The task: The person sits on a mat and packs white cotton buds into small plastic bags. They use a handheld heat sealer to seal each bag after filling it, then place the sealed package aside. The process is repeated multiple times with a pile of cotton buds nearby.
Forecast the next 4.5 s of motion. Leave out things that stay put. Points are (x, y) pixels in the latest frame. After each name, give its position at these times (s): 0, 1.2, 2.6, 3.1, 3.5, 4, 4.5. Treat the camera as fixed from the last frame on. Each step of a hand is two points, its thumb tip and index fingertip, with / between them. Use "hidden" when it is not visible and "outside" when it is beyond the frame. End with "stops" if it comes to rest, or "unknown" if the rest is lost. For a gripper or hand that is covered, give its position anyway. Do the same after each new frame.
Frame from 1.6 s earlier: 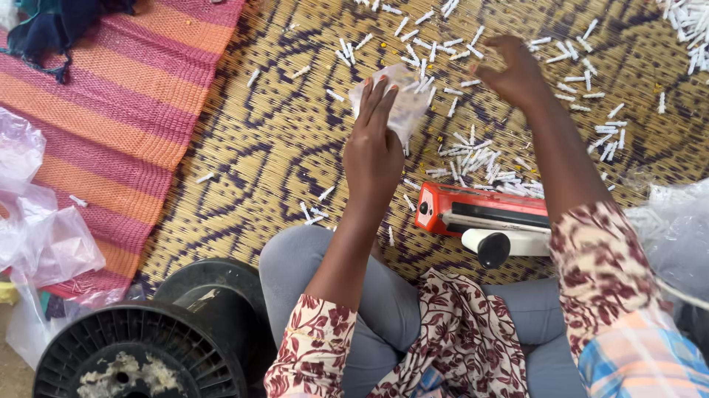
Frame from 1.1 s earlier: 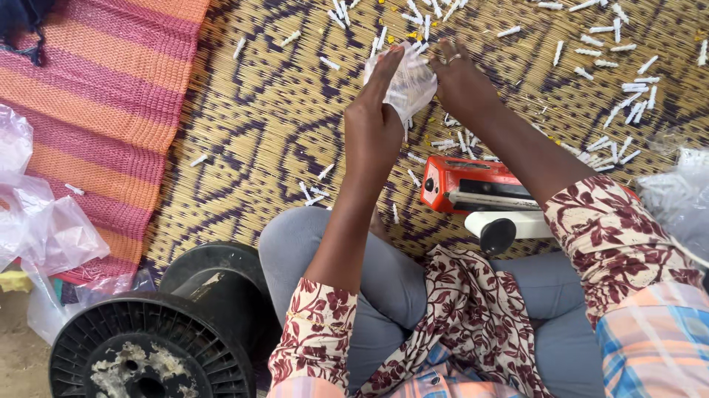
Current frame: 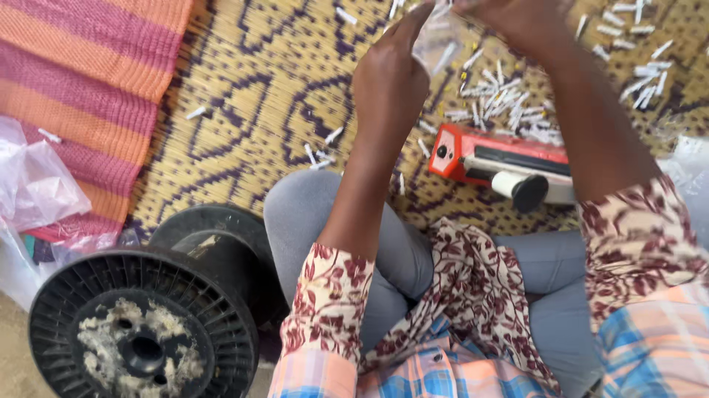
clear plastic bag of cotton buds: (439, 39) (450, 63) (448, 68) (448, 73) (456, 66) (486, 76) (504, 150)
bunch of white cotton buds: hidden hidden hidden hidden (501, 110) (517, 72) hidden
left hand: (399, 64)/(424, 6) (426, 57)/(445, 24) (424, 46)/(439, 22) (426, 54)/(441, 26) (445, 86)/(452, 12) (454, 93)/(480, 79) (477, 145)/(494, 155)
right hand: (453, 18)/(467, 8) (506, 47)/(492, 40) (543, 28)/(549, 12) (509, 52)/(524, 18) (502, 123)/(511, 101) (523, 88)/(529, 65) (568, 148)/(556, 140)

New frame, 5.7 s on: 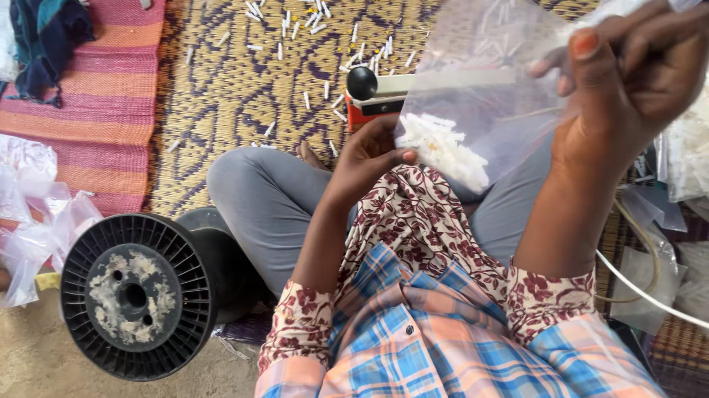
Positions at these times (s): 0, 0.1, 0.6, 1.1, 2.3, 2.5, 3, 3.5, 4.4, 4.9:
clear plastic bag of cotton buds: (479, 105) (481, 112) (463, 141) (462, 133) (384, 141) (388, 131) (406, 119) (418, 120) (422, 178) (419, 160)
left hand: (410, 155)/(409, 122) (405, 166)/(405, 138) (406, 186)/(403, 165) (398, 185)/(401, 168) (367, 155)/(363, 150) (371, 145)/(342, 120) (374, 149)/(319, 109) (388, 162)/(383, 133) (419, 178)/(415, 170) (396, 149)/(393, 152)
right hand: (583, 36)/(620, 66) (589, 54)/(622, 83) (543, 83)/(566, 101) (532, 77)/(560, 92) (430, 153)/(463, 92) (426, 164)/(425, 139) (456, 145)/(456, 130) (451, 152)/(455, 120) (458, 138)/(451, 141) (452, 169)/(435, 165)

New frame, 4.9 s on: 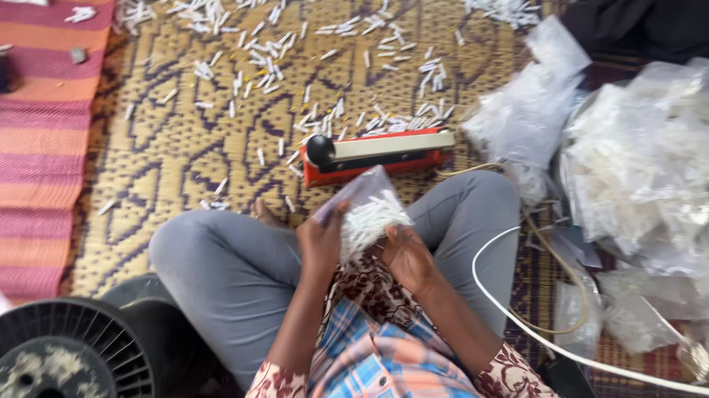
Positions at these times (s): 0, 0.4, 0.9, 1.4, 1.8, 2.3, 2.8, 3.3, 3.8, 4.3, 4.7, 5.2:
clear plastic bag of cotton buds: (366, 216) (356, 190) (353, 176) (346, 174) (347, 182) (348, 178) (418, 176) hidden hidden hidden hidden hidden
left hand: (342, 205)/(339, 206) (280, 170)/(275, 159) (315, 131)/(300, 123) (317, 130)/(302, 128) (324, 119)/(307, 122) (339, 122)/(324, 113) (331, 125)/(326, 122) (325, 123)/(322, 127) (271, 117)/(279, 116) (284, 188)/(285, 142) (288, 153)/(274, 119) (308, 192)/(299, 201)
right hand: (398, 225)/(381, 221) (376, 195)/(372, 191) (369, 182)/(366, 178) (363, 187)/(362, 184) (360, 191)/(358, 187) (372, 183)/(367, 179) (451, 190)/(446, 185) (534, 191)/(540, 188) (493, 180)/(492, 175) (479, 171)/(472, 163) stops

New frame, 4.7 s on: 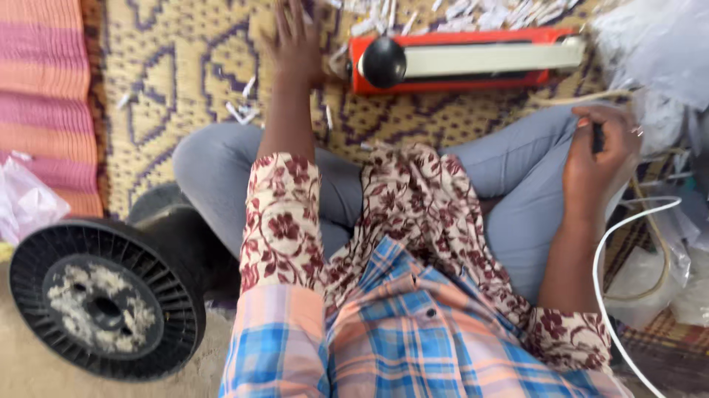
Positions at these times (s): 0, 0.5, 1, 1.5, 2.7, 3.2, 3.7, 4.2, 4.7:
small clear plastic bag: hidden hidden hidden hidden (339, 151) (353, 151) (427, 176) (438, 166) (425, 190)
left hand: (328, 52)/(315, 0) (348, 112)/(337, 121) (368, 145)/(362, 124) (356, 136)/(357, 127) (272, 144)/(299, 128) (335, 171)/(344, 173) (388, 210)/(386, 203) (414, 241)/(422, 228) (387, 221)/(377, 205)
right hand: (584, 133)/(575, 120) (588, 133)/(579, 119) (580, 125)/(577, 117) (605, 82)/(617, 60) (392, 241)/(375, 235) (424, 218)/(409, 215) (419, 223)/(408, 220) (429, 225)/(434, 197) (430, 206)/(428, 199)

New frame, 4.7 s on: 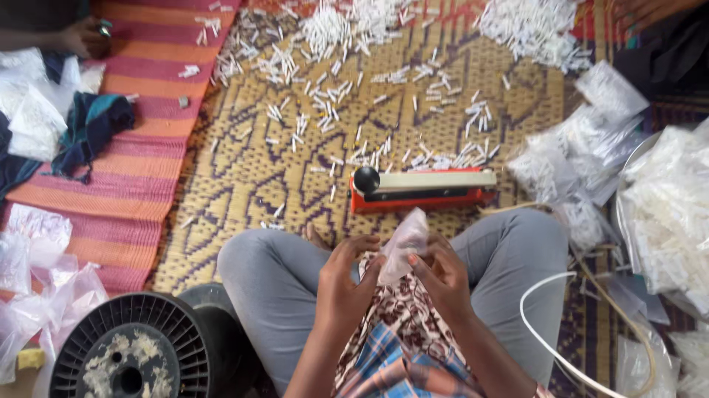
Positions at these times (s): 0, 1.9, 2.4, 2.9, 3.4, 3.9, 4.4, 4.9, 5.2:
red and white heat sealer: (423, 188) (411, 173) (414, 191) (412, 203) (383, 179) stops
small clear plastic bag: (404, 243) (328, 188) (233, 200) (220, 121) (301, 177) (264, 106) (280, 127) (285, 138) (292, 140)
left hand: (379, 261)/(372, 249) (328, 202)/(325, 199) (245, 211)/(244, 205) (244, 124)/(244, 111) (339, 167)/(332, 159) (283, 114)/(284, 116) (319, 116)/(317, 107) (324, 125)/(322, 117) (333, 128)/(334, 127)
right hand: (412, 260)/(411, 258) (347, 173)/(346, 175) (357, 169)/(360, 174) (360, 193)/(355, 194) (342, 181)/(345, 172) (328, 140)/(316, 133) unknown

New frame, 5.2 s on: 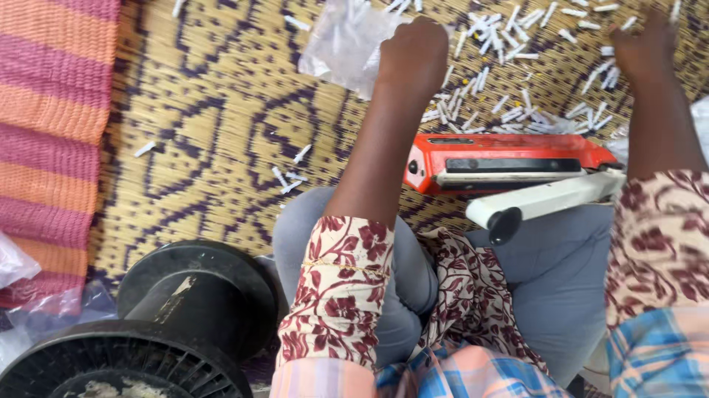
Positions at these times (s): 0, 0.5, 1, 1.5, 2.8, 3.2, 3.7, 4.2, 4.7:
small clear plastic bag: (349, 46) (346, 48) (342, 64) (341, 57) (399, 23) outside outside (432, 31) (442, 34)
bunch of white cotton buds: hidden hidden hidden hidden hidden hidden (442, 72) (474, 34) hidden
left hand: (425, 53)/(425, 50) (414, 59)/(416, 53) (410, 56)/(415, 46) (411, 61)/(415, 55) (420, 55)/(436, 42) (405, 36)/(426, 19) (407, 17)/outside (411, 61)/(429, 50) (414, 50)/(427, 26)
right hand: (610, 27)/outside (486, 59)/(511, 21) (552, 123)/(603, 85) (553, 87)/(565, 60) (440, 58)/(441, 42) (482, 31)/(485, 9) (443, 84)/(450, 62) (463, 44)/(468, 33) (446, 79)/(448, 53)

